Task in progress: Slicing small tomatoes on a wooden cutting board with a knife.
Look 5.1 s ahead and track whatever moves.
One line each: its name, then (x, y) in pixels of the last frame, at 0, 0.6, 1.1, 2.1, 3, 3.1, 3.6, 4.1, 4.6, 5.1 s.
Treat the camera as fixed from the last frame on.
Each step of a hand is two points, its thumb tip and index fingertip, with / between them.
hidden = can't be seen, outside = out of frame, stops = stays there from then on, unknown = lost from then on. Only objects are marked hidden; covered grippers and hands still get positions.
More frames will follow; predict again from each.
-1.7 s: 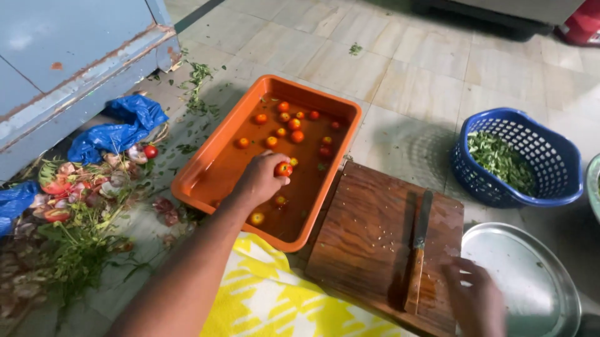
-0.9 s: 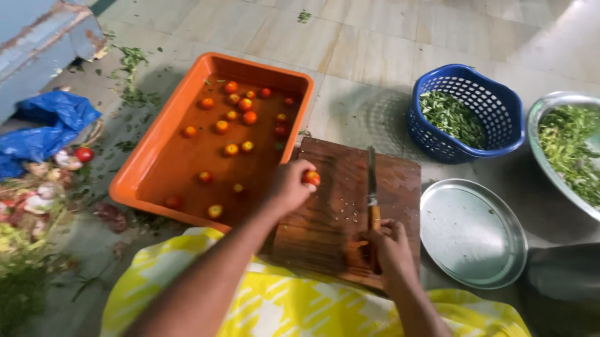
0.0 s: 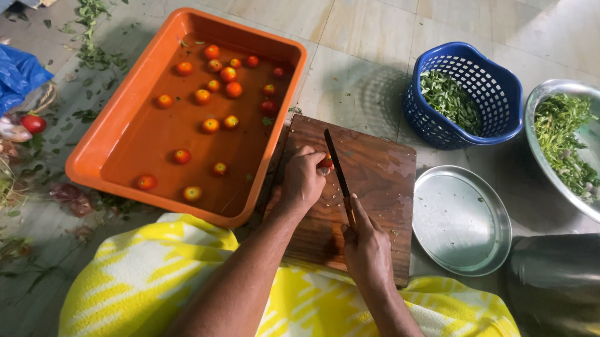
knife with wooden handle: (344, 190) (333, 181) (398, 187) (342, 192) (341, 192) (340, 191) (351, 236) (380, 203) (375, 207) (372, 213)
small red tomato: (325, 164) (327, 162) (331, 164) (336, 166) (341, 165) (341, 164) (344, 166) (344, 161) (356, 171) (354, 174)
left hand: (323, 168)/(326, 157) (321, 167)/(322, 156) (319, 173)/(322, 159) (330, 175)/(326, 168) (332, 175)/(343, 160) (333, 174)/(341, 159) (336, 172)/(340, 157) (347, 173)/(339, 158) (351, 183)/(351, 164) (347, 181)/(351, 173)
right hand: (350, 230)/(355, 193) (339, 221)/(340, 187) (392, 227)/(410, 193) (334, 231)/(355, 195) (322, 236)/(350, 197) (320, 236)/(349, 196) (353, 287)/(364, 240) (369, 227)/(386, 208) (376, 211)/(386, 207) (377, 200)/(381, 198)

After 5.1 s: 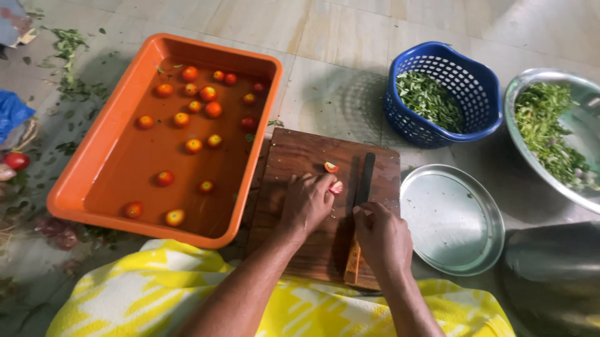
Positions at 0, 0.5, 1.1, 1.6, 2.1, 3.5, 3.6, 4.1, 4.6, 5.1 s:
knife with wooden handle: (360, 213) (360, 213) (360, 213) (360, 213) (360, 213) (337, 194) (333, 195) (328, 189) (343, 234) (343, 212)
small red tomato: (335, 183) (321, 191) (365, 208) hidden hidden hidden hidden hidden hidden hidden
small orange-yellow tomato: (193, 145) (193, 145) (193, 145) hidden hidden (323, 181) (322, 181) (320, 187) (326, 183) (329, 185)
left hand: (329, 191)/(332, 182) (319, 211)/(310, 189) (325, 197)/(325, 197) (235, 170)/(229, 151) (186, 149)/(186, 145) (324, 187)/(318, 177) (323, 188)/(318, 175) (312, 185)/(319, 178) (323, 185)/(320, 181) (326, 192)/(324, 171)
right hand: (358, 209)/(363, 205) (326, 185)/(324, 167) (376, 197)/(370, 196) unknown

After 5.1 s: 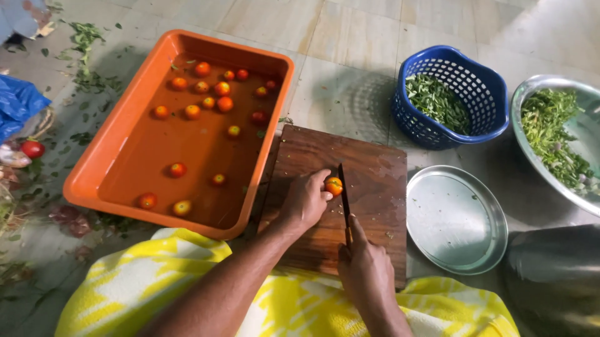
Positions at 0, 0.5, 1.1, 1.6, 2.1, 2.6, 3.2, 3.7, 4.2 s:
knife with wooden handle: (347, 213) (349, 206) (336, 197) (345, 243) (358, 207) (353, 195) stops
small orange-yellow tomato: (334, 186) (333, 186) (327, 186) (330, 186) (329, 181) (341, 190) (315, 191) (317, 191) (307, 186)
left hand: (330, 193)/(329, 172) (330, 193)/(330, 176) (323, 187)/(329, 181) (327, 190)/(327, 183) (330, 190)/(327, 173) (342, 190)/(339, 173) (318, 192)/(323, 191) (328, 194)/(328, 193) (317, 187)/(317, 185)
right hand: (342, 249)/(353, 214) (345, 240)/(357, 207) (338, 232)/(342, 198) (366, 294)/(358, 253) (356, 216)/(367, 209) (351, 197)/(348, 188) (327, 199)/(323, 207) (334, 199)/(325, 204) (337, 200)/(329, 201)

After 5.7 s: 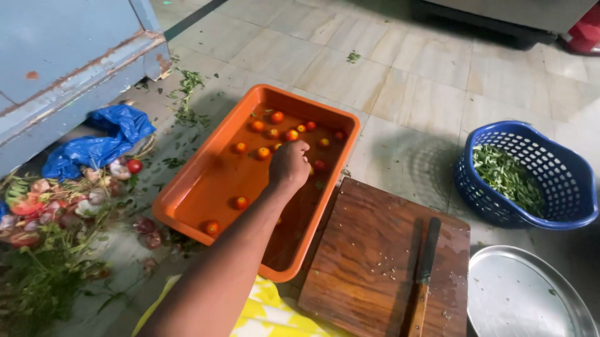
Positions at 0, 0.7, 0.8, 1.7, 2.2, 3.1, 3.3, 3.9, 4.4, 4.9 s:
knife with wooden handle: (424, 279) (424, 279) (424, 279) (453, 287) (439, 260) (434, 256) (434, 256) (426, 249) (416, 259) (436, 290)
small deep red tomato: (320, 166) (320, 142) (304, 150) (405, 236) (396, 230) (407, 233) (407, 234) (402, 233) (402, 233) (405, 237)
left hand: (302, 157)/(305, 149) (317, 151)/(316, 137) (307, 153)/(308, 136) (403, 241)/(407, 226) (394, 237)/(391, 217) (398, 244)/(396, 230) (399, 243)/(400, 227) (386, 238)/(394, 223) (397, 240)/(398, 229) (393, 242)/(394, 214)
right hand: (530, 286)/(508, 275) (460, 293)/(462, 288) (451, 296)/(453, 289) (424, 291)/(443, 282) (420, 277)/(432, 269) (412, 291)/(420, 255) (413, 291)/(421, 254) (412, 293)/(418, 259) (403, 299)/(411, 266) outside/(428, 300)

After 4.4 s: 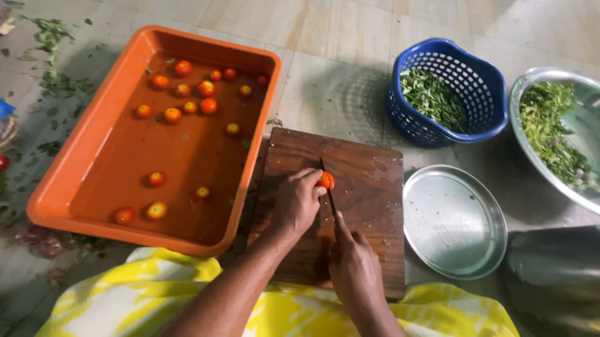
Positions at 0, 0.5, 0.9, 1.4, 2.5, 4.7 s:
knife with wooden handle: (333, 208) (345, 230) (361, 227) (364, 217) (378, 214) (330, 220)
small deep red tomato: (325, 182) (328, 184) (322, 184) (323, 183) (338, 188) hidden
left hand: (323, 189)/(323, 178) (320, 192)/(317, 163) (313, 197)/(314, 169) (319, 196)/(312, 166) (322, 189)/(334, 177) (202, 115)/(205, 109)
right hand: (334, 245)/(340, 212) (357, 275)/(356, 240) (361, 255)/(371, 221) (361, 245)/(373, 216) (370, 237)/(389, 209) (321, 263)/(331, 229)

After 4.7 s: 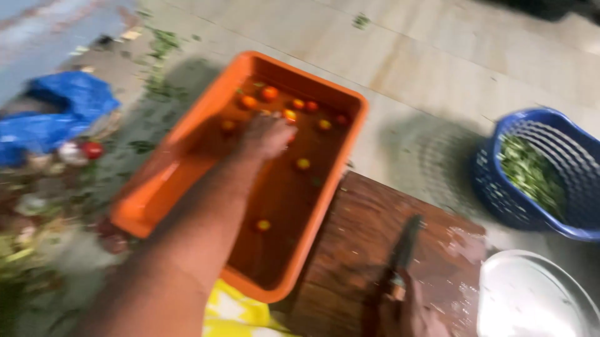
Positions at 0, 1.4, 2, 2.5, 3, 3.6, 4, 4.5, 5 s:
knife with wooden handle: (398, 273) (436, 271) (412, 260) (413, 259) (406, 282) (478, 331) (441, 300) (430, 293) (417, 276)
small orange-red tomato: (290, 137) (406, 251) (402, 245) (405, 248) (408, 249) (417, 255) (418, 258) (424, 260) (424, 258)
left hand: (286, 138)/(289, 133) (400, 257)/(409, 236) (396, 250)/(399, 237) (393, 251)/(403, 233) (402, 252)/(405, 235) (406, 260)/(409, 247) (416, 270)/(411, 251) (401, 262)/(417, 249) (409, 263)/(415, 255)
right hand: (383, 320)/(398, 285) (426, 293)/(440, 277) (411, 305)/(427, 264) (407, 304)/(425, 269) (397, 331)/(422, 287) outside/(487, 330) outside/(456, 298) outside/(443, 295) (404, 325)/(428, 281)

